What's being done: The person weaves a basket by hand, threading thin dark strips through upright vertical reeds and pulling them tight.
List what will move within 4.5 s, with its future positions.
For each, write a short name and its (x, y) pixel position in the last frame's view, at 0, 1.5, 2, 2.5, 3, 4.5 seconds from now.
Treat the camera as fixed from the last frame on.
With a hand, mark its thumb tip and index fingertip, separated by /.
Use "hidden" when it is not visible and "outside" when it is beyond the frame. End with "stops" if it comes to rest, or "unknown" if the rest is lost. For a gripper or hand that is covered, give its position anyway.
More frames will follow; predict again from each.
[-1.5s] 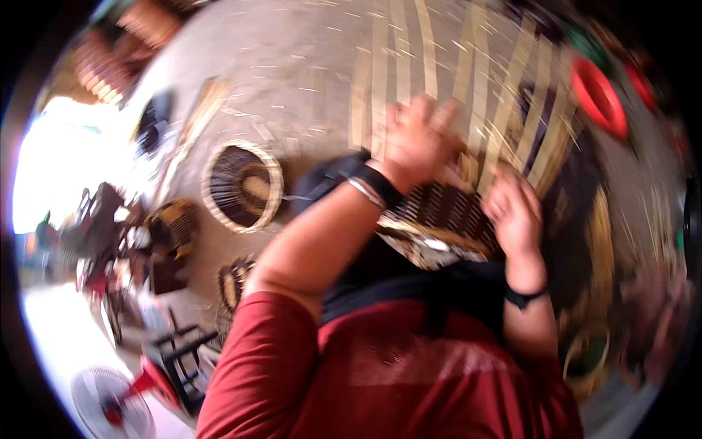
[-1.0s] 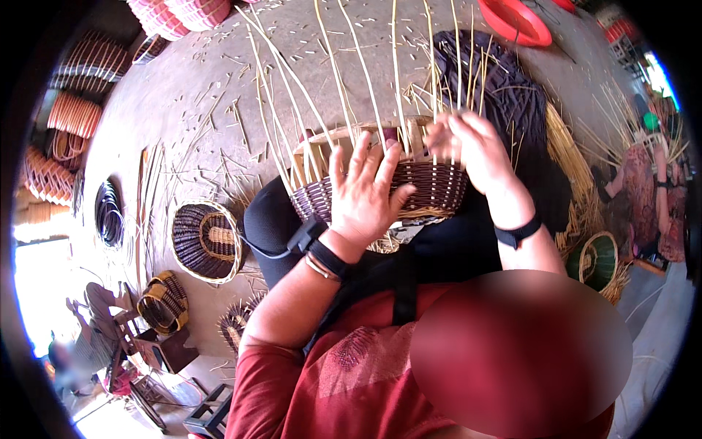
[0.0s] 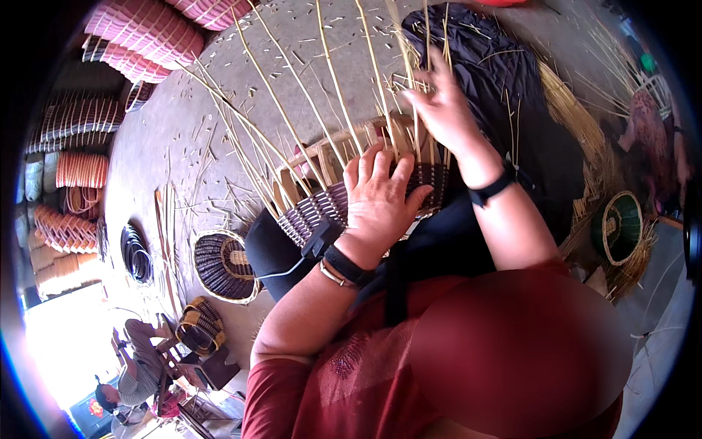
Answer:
partly woven dark basket with upright reeds: (362, 176) (364, 193) (381, 179) (368, 180) (338, 208) (360, 196)
thin dark weaving strip: (428, 38) hidden (408, 53) (481, 67) (349, 92) (456, 168)
left hand: (430, 189)/(411, 156) (403, 211)/(366, 167) (442, 208)/(429, 163) (409, 146)/(395, 150) (343, 173)/(307, 139) (353, 155)/(326, 140)
right hand: (423, 100)/(435, 68) (370, 87)/(377, 32) (430, 92)/(427, 61) (497, 136)/(445, 103) (380, 152)/(358, 157) (548, 114)/(515, 90)

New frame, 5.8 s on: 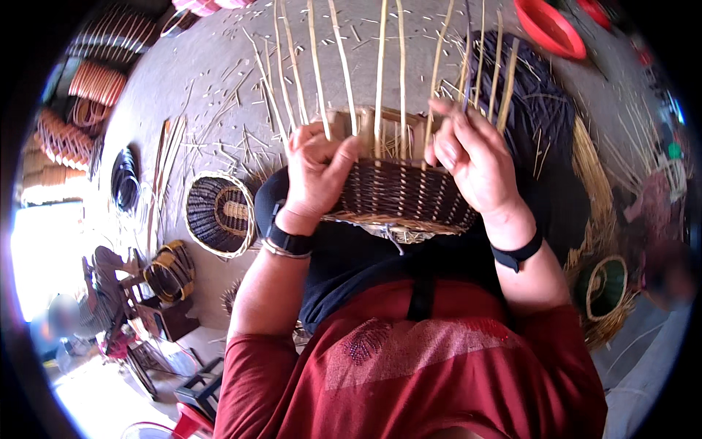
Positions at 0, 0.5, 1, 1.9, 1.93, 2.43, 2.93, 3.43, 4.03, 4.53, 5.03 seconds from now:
partly woven dark basket with upright reeds: (395, 170) (383, 164) (395, 161) (411, 161) (408, 161) (408, 166) (401, 165) (420, 164) (421, 163) (444, 150) (428, 151)
thin dark weaving strip: (468, 60) (461, 56) (456, 53) (505, 126) (506, 128) (523, 163) hidden hidden hidden hidden hidden
left hand: (371, 156)/(364, 159) (416, 179)/(400, 139) (431, 173)/(413, 146) (449, 196)/(447, 145) (452, 206)/(445, 153) (461, 201)/(475, 160) (453, 205)/(472, 171) (403, 224)/(386, 154) (457, 202)/(430, 150) (488, 198)/(487, 145) (492, 189)/(500, 157)
right hand: (477, 122)/(442, 110) (435, 100)/(425, 90) (491, 131)/(475, 121) (500, 138)/(492, 134) (500, 129)/(491, 124) (514, 168)/(504, 162) (516, 149)/(514, 139) (510, 126)/(488, 111) (448, 72)/(463, 29) (478, 79)/(487, 51) (508, 112)/(506, 99)

